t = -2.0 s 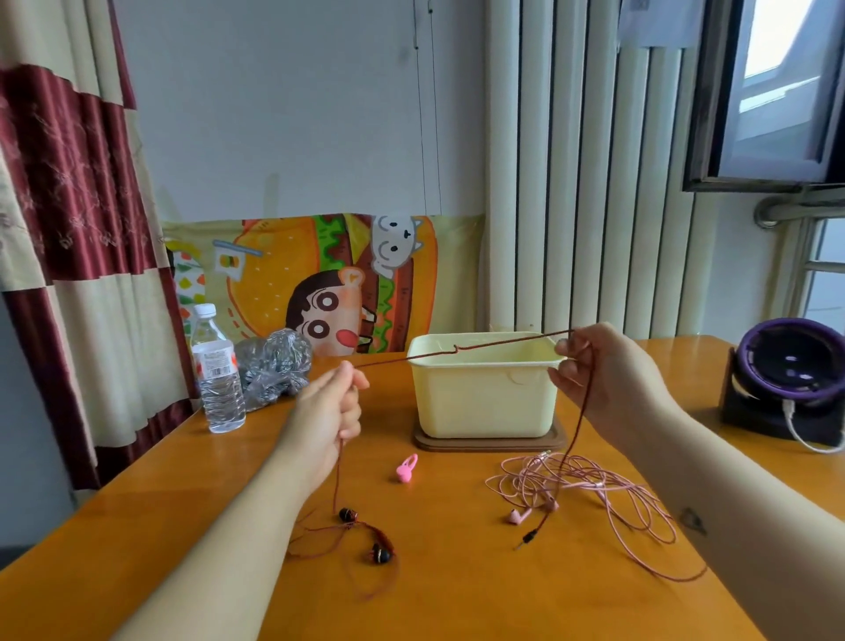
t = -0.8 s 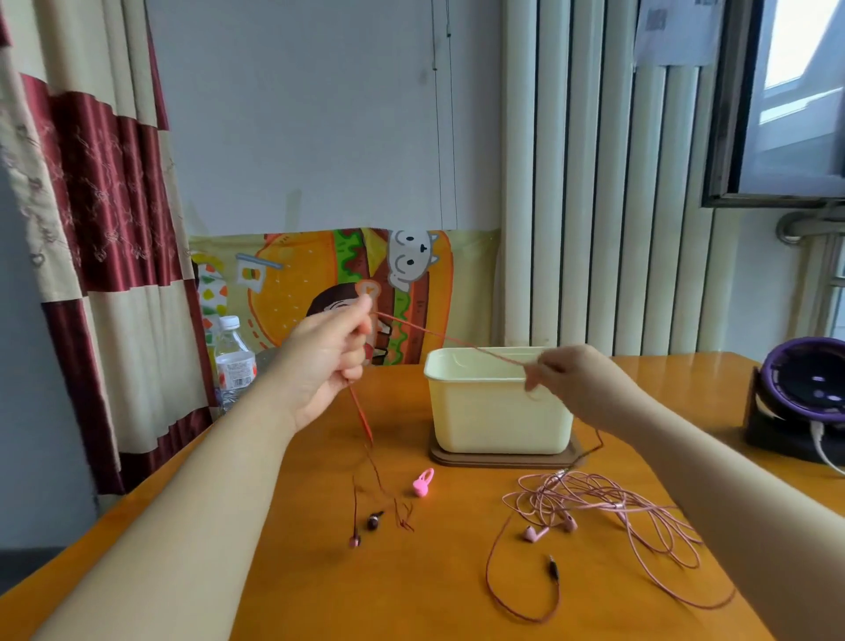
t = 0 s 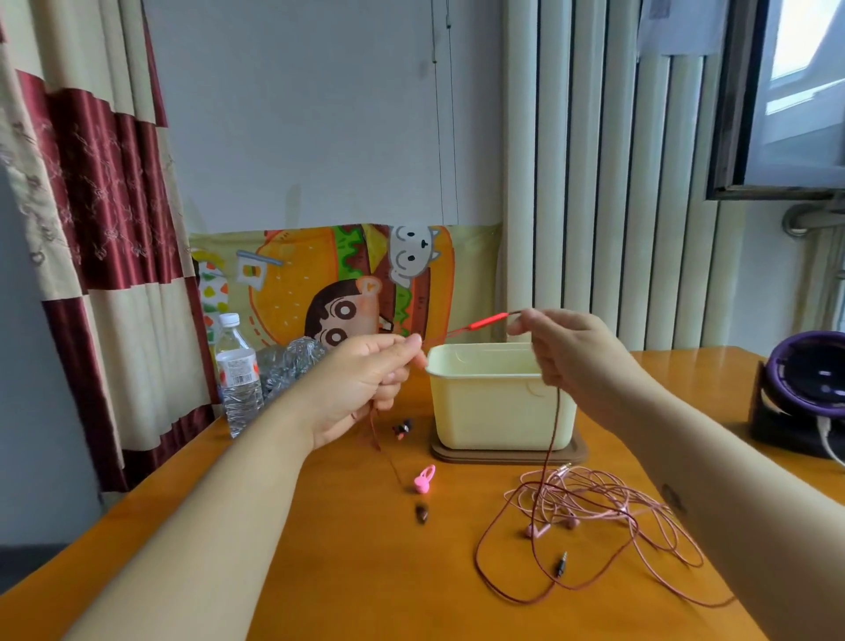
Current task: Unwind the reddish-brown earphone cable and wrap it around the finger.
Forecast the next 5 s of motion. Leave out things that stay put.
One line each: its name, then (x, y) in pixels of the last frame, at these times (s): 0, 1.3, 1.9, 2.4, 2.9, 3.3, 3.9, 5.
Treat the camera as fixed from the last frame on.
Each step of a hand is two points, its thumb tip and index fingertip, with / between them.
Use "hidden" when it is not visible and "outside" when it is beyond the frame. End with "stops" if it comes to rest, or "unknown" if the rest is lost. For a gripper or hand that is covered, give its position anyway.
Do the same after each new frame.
reddish-brown earphone cable: (486, 321) (486, 427) (481, 430) (476, 459) (455, 484) (476, 453) (471, 447) (489, 463)
left hand: (423, 336)/(429, 365) (424, 386)/(436, 395) (423, 386)/(444, 395) (418, 388)/(435, 392) (418, 362)/(435, 373) (432, 356)/(451, 369) (472, 400)/(467, 370) (475, 429)/(494, 414)
right hand: (522, 306)/(503, 331) (505, 375)/(504, 378) (506, 383)/(509, 392) (502, 392)/(495, 392) (477, 467)/(487, 484) (457, 404)/(463, 410) (466, 406)/(463, 407) (505, 427)/(486, 420)

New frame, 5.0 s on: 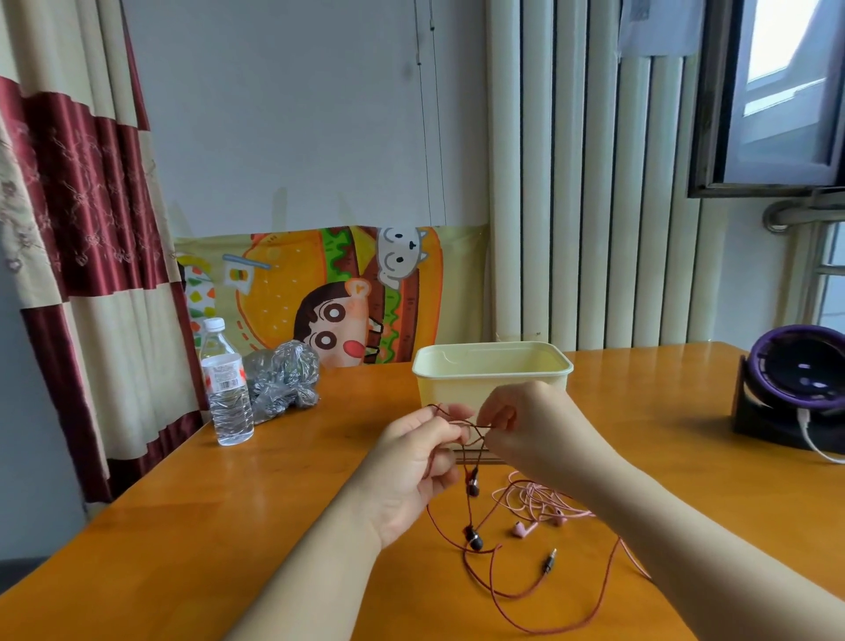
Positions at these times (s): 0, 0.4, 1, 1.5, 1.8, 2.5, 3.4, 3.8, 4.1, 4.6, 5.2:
reddish-brown earphone cable: (473, 463) (454, 445) (464, 448) (468, 466) (458, 459) (435, 494) (437, 359) (435, 389) (436, 454) (462, 437) (412, 440)
left hand: (458, 429)/(477, 414) (432, 431)/(451, 430) (424, 418)/(453, 423) (427, 399)/(463, 402) (404, 384)/(431, 374) (328, 341)/(363, 349) (351, 301)/(358, 324) (361, 306)/(371, 326) (420, 341)/(429, 365) (449, 362)/(461, 380) (396, 373)/(419, 359)
right hand: (489, 426)/(470, 420) (499, 408)/(498, 401) (496, 424)/(478, 421) (476, 396)/(463, 424) (470, 480)/(466, 487) (491, 467)/(483, 490) (495, 396)/(484, 419) (503, 473)/(501, 460) (416, 409)/(396, 370) (457, 350)/(450, 380) (416, 472)/(425, 499)

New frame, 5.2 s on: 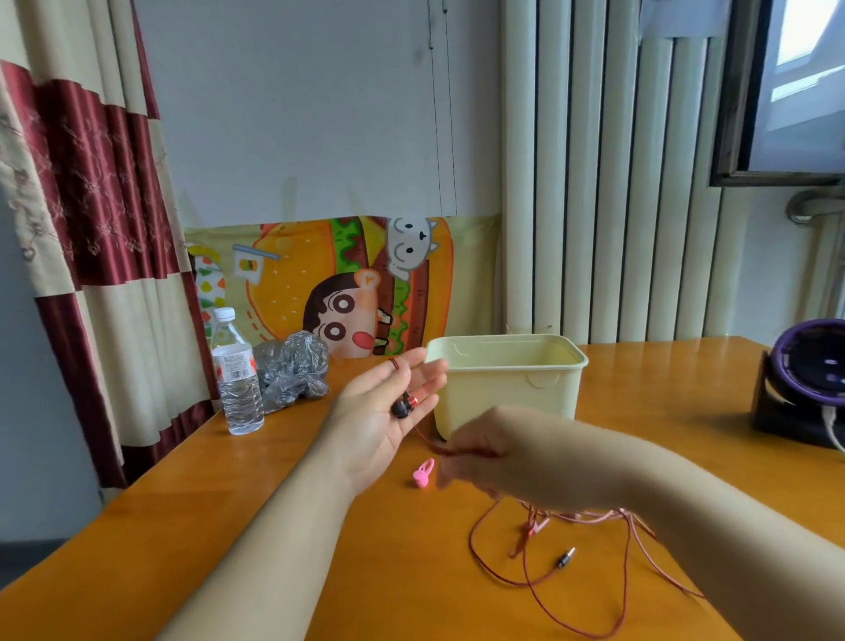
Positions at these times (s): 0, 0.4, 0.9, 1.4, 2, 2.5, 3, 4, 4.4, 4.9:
reddish-brown earphone cable: (425, 434) (448, 415) (433, 379) (444, 434) (435, 411) (429, 439) (378, 415) (406, 422) (419, 457) (368, 417)
left hand: (408, 365)/(432, 351) (446, 381)/(485, 396) (418, 325)/(460, 321) (449, 378)/(485, 398) (425, 362)/(455, 370) (420, 400)/(454, 420) (360, 384)/(388, 376) (396, 391)/(425, 396) (435, 425)/(445, 448) (343, 384)/(352, 384)
right hand: (430, 466)/(439, 493) (445, 329)/(446, 359) (445, 380)/(454, 421) (441, 406)/(464, 434) (442, 382)/(459, 414) (422, 371)/(424, 397) (401, 450)/(399, 475) (415, 408)/(428, 431) (425, 414)/(448, 425) (432, 405)/(433, 424)

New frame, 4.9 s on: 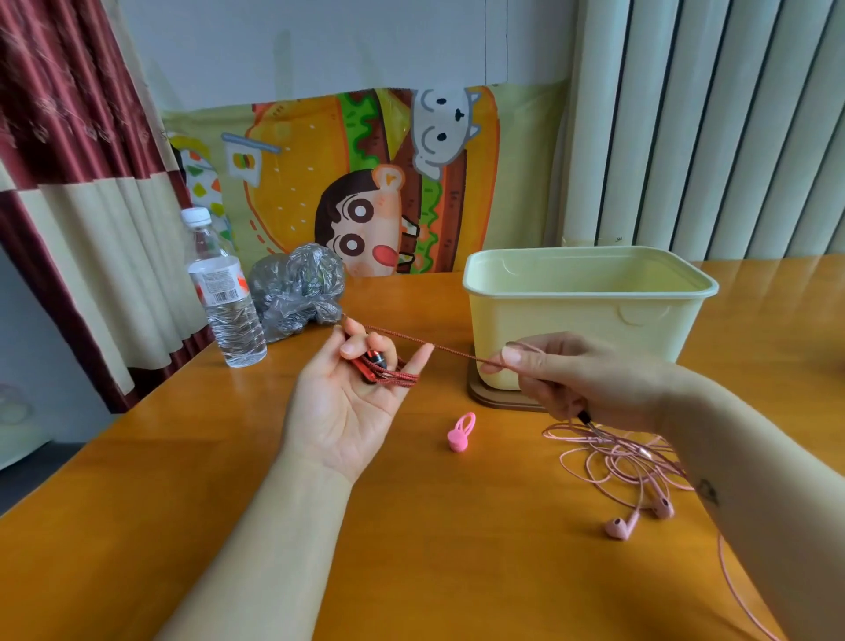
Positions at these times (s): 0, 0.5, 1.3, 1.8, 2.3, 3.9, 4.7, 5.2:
reddish-brown earphone cable: (383, 370) (387, 370) (442, 373) (454, 396) (448, 421) (472, 383) (480, 418) (477, 419)
left hand: (346, 317)/(358, 318) (357, 312)/(366, 323) (415, 323)/(465, 323) (447, 350)/(492, 365) (449, 345)/(465, 375) (466, 399)/(481, 407) (469, 385)/(493, 422) (499, 395)/(517, 457)
right hand: (484, 356)/(483, 384) (532, 386)/(540, 368) (455, 399)/(472, 432) (462, 347)/(482, 373) (463, 338)/(462, 379) (485, 338)/(465, 356) (483, 375)/(465, 393) (488, 379)/(472, 390)

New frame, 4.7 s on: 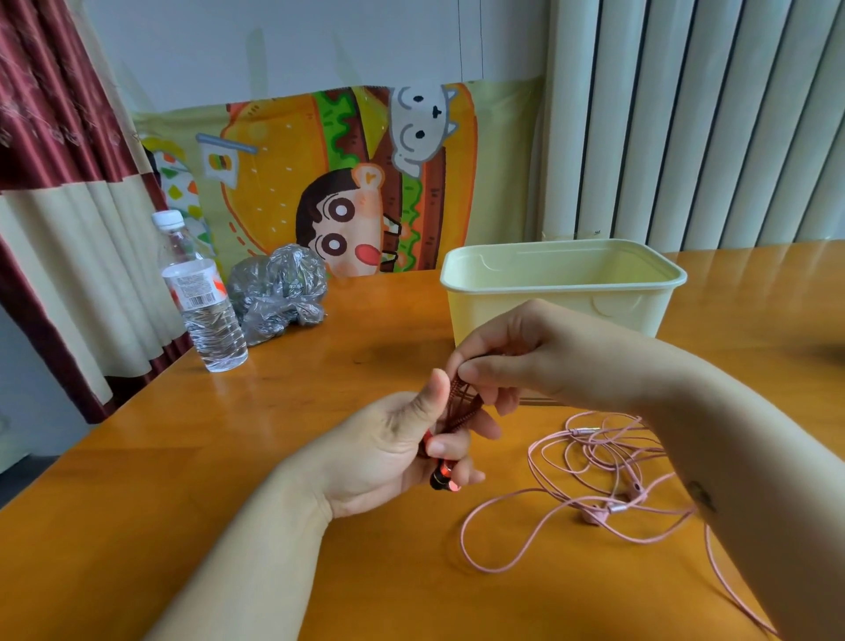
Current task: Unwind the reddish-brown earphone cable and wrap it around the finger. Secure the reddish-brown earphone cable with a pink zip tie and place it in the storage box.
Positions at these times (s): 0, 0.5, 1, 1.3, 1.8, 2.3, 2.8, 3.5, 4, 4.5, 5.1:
reddish-brown earphone cable: (456, 412) (451, 413) (439, 379) (440, 383) (436, 374) (456, 384) (440, 407) (428, 394) (428, 381) (457, 443) (437, 370)
left hand: (445, 381)/(470, 416) (473, 389)/(489, 449) (426, 379)/(436, 406) (430, 381)/(424, 430) (427, 364)/(436, 411) (443, 371)/(441, 417) (441, 385)/(422, 443) (423, 358)/(403, 408) (412, 350)/(412, 391) (479, 403)/(493, 429) (438, 362)/(437, 407)
right hand: (456, 370)/(440, 389) (462, 374)/(448, 385) (452, 369)/(442, 368) (436, 364)/(427, 367) (439, 368)/(431, 346) (470, 370)/(449, 346) (449, 369)/(440, 382) (456, 367)/(420, 367) (453, 347)/(438, 346) (453, 393)/(434, 402) (438, 348)/(423, 350)

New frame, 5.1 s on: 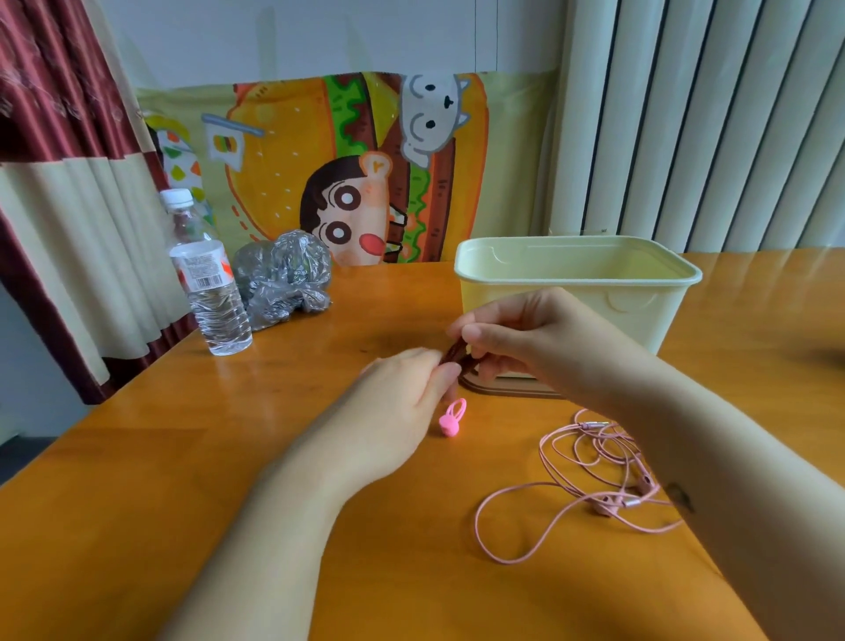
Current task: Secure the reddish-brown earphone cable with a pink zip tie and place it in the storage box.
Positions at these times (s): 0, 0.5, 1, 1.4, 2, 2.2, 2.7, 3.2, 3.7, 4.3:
reddish-brown earphone cable: (457, 358) (408, 397) (435, 400) (465, 397) (463, 394) (461, 393) (459, 394) (423, 352) (455, 350) (468, 346)
pink zip tie: (452, 418) (447, 422) (460, 423) (465, 429) (463, 431) (461, 430) (476, 425) (462, 364) (484, 372) (497, 364)
left hand: (457, 350)/(454, 395) (409, 377)/(422, 414) (431, 382)/(442, 413) (458, 387)/(457, 430) (457, 387)/(458, 427) (456, 382)/(453, 425) (455, 384)/(456, 426) (417, 332)/(450, 379) (449, 332)/(482, 378) (461, 330)/(489, 368)
right hand: (459, 336)/(443, 337) (444, 424)/(433, 417) (456, 433)/(455, 421) (466, 429)/(461, 427) (466, 436)/(463, 432) (451, 437)/(459, 427) (471, 422)/(468, 425) (465, 366)/(459, 357) (467, 383)/(483, 364) (483, 377)/(492, 378)

